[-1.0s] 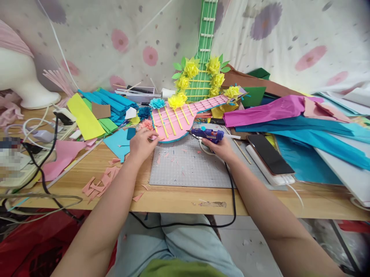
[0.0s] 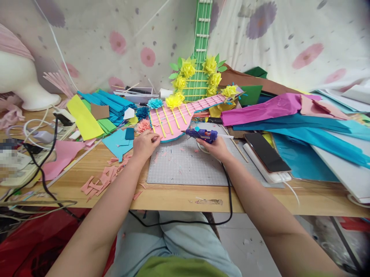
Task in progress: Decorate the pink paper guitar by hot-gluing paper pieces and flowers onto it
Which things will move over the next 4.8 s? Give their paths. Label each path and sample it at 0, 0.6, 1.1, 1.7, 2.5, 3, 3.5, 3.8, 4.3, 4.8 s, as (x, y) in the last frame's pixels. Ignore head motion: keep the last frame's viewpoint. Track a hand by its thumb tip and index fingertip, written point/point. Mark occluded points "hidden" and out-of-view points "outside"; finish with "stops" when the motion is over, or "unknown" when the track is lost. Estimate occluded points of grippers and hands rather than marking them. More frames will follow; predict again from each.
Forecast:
left hand: (158, 138)/(158, 138) (158, 137)/(158, 136) (159, 138)/(159, 137) (160, 137)/(159, 137) (159, 138)/(158, 138) (154, 135)/(153, 136) (150, 133)/(153, 132) (157, 130)/(155, 131) (167, 131)/(165, 129) (167, 129)/(165, 129)

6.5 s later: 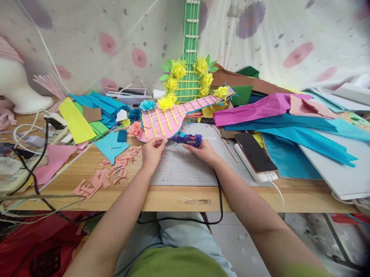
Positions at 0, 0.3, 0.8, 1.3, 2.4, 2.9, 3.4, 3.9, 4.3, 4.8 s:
purple hot glue gun: (189, 139) (189, 139) (195, 134) stops
tiny pink paper strip: (164, 140) (165, 140) (155, 137) (134, 142) (136, 141) (134, 140) hidden hidden hidden hidden
left hand: (167, 140)/(166, 141) (168, 141)/(167, 142) (158, 137)/(155, 135) (136, 142)/(133, 142) (137, 142)/(132, 141) (133, 142)/(133, 142) (135, 140)/(135, 138) (135, 138)/(136, 136) (133, 134)/(134, 135) (125, 135)/(131, 136)
right hand: (183, 145)/(182, 143) (183, 145)/(182, 142) (187, 139)/(188, 138) (189, 139)/(189, 139) (189, 139)/(190, 139) (189, 139)/(191, 141) (189, 139)/(192, 141) (190, 138)/(192, 140) stops

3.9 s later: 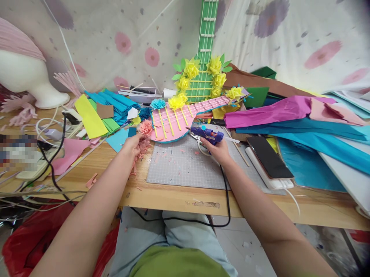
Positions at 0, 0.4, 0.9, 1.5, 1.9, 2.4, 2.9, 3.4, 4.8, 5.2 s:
left hand: (145, 136)/(146, 134) (143, 132)/(144, 132) (136, 132)/(142, 133) (132, 130)/(133, 131) (133, 128)/(134, 128) (133, 127)/(133, 128) (139, 127)/(134, 123) (164, 133)/(166, 133) (166, 129)/(167, 131) (176, 136)/(172, 136)

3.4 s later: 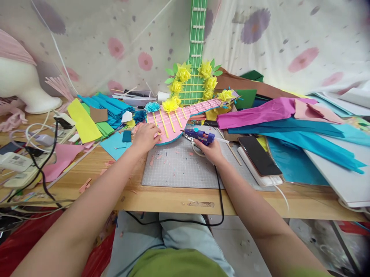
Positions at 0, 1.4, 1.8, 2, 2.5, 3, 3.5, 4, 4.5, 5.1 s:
purple hot glue gun: (201, 136) (201, 136) (199, 137) (195, 141) (192, 142) (191, 142) (191, 142) (191, 143) (200, 138) (213, 132)
left hand: (159, 136)/(161, 135) (161, 132)/(161, 133) (169, 139)/(166, 138) (172, 144)/(166, 141) (170, 146)/(164, 140) (171, 146)/(165, 140) (171, 147)/(165, 140) (171, 147)/(166, 140) (172, 146)/(166, 140) (166, 142)/(164, 144)
right hand: (193, 140)/(194, 139) (193, 139)/(193, 137) (191, 142)/(192, 139) (188, 146)/(187, 143) (187, 149)/(186, 146) (186, 149)/(186, 147) (186, 149)/(186, 148) (186, 149)/(186, 147) (192, 144)/(193, 143) (205, 136)/(210, 139)

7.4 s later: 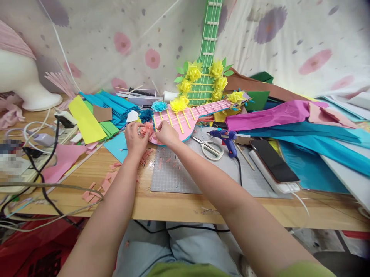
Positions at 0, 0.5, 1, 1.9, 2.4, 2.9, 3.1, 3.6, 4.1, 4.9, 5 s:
purple hot glue gun: (226, 137) (226, 137) (226, 137) (226, 137) (226, 137) (226, 137) (226, 137) (226, 137) (227, 137) (205, 142) (202, 143)
tiny pink paper strip: hidden hidden hidden hidden hidden hidden hidden hidden (162, 141) (172, 143) (173, 143)
left hand: (147, 132)/(145, 128) (147, 132)/(144, 128) (146, 131)/(143, 128) (151, 136)/(148, 124) (146, 135)/(145, 125) (161, 140)/(160, 140) (161, 143)/(161, 141) (159, 140)/(159, 140) (161, 141)/(161, 140) (172, 143)/(170, 144) (172, 143)/(170, 145)
right hand: (155, 132)/(158, 129) (152, 131)/(157, 129) (153, 134)/(156, 130) (158, 134)/(153, 129) (169, 131)/(162, 125) (202, 145)/(201, 145) (205, 145)/(206, 148) (220, 154)/(226, 160) (224, 146)/(229, 142) (197, 149)/(197, 148) (195, 150)/(194, 147)

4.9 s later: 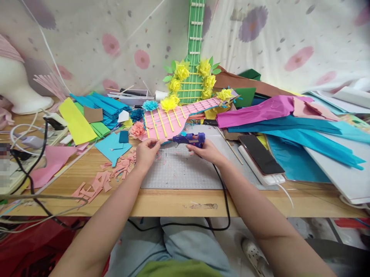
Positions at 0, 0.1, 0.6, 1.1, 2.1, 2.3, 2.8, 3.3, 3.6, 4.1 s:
purple hot glue gun: (191, 138) (190, 140) (189, 141) (188, 140) (215, 125) (221, 125) (213, 132) stops
tiny pink paper strip: (162, 142) (163, 142) (163, 140) (164, 141) (161, 141) (160, 140) (154, 136) (151, 133) (149, 133) (162, 128)
left hand: (162, 141)/(160, 143) (162, 142)/(161, 144) (162, 143)/(161, 144) (165, 142)/(163, 144) (164, 142)/(162, 144) (163, 140)/(161, 141) (158, 136)/(155, 139) (154, 133)/(150, 135) (152, 132)/(149, 135) (141, 135)/(131, 120)
right hand: (185, 146)/(186, 145) (184, 147)/(184, 145) (183, 147)/(184, 145) (184, 147)/(184, 146) (206, 129)/(207, 134) (214, 129)/(215, 133) (212, 129)/(225, 120) (155, 136)/(161, 134) (149, 134)/(151, 134) (163, 130)/(165, 126)

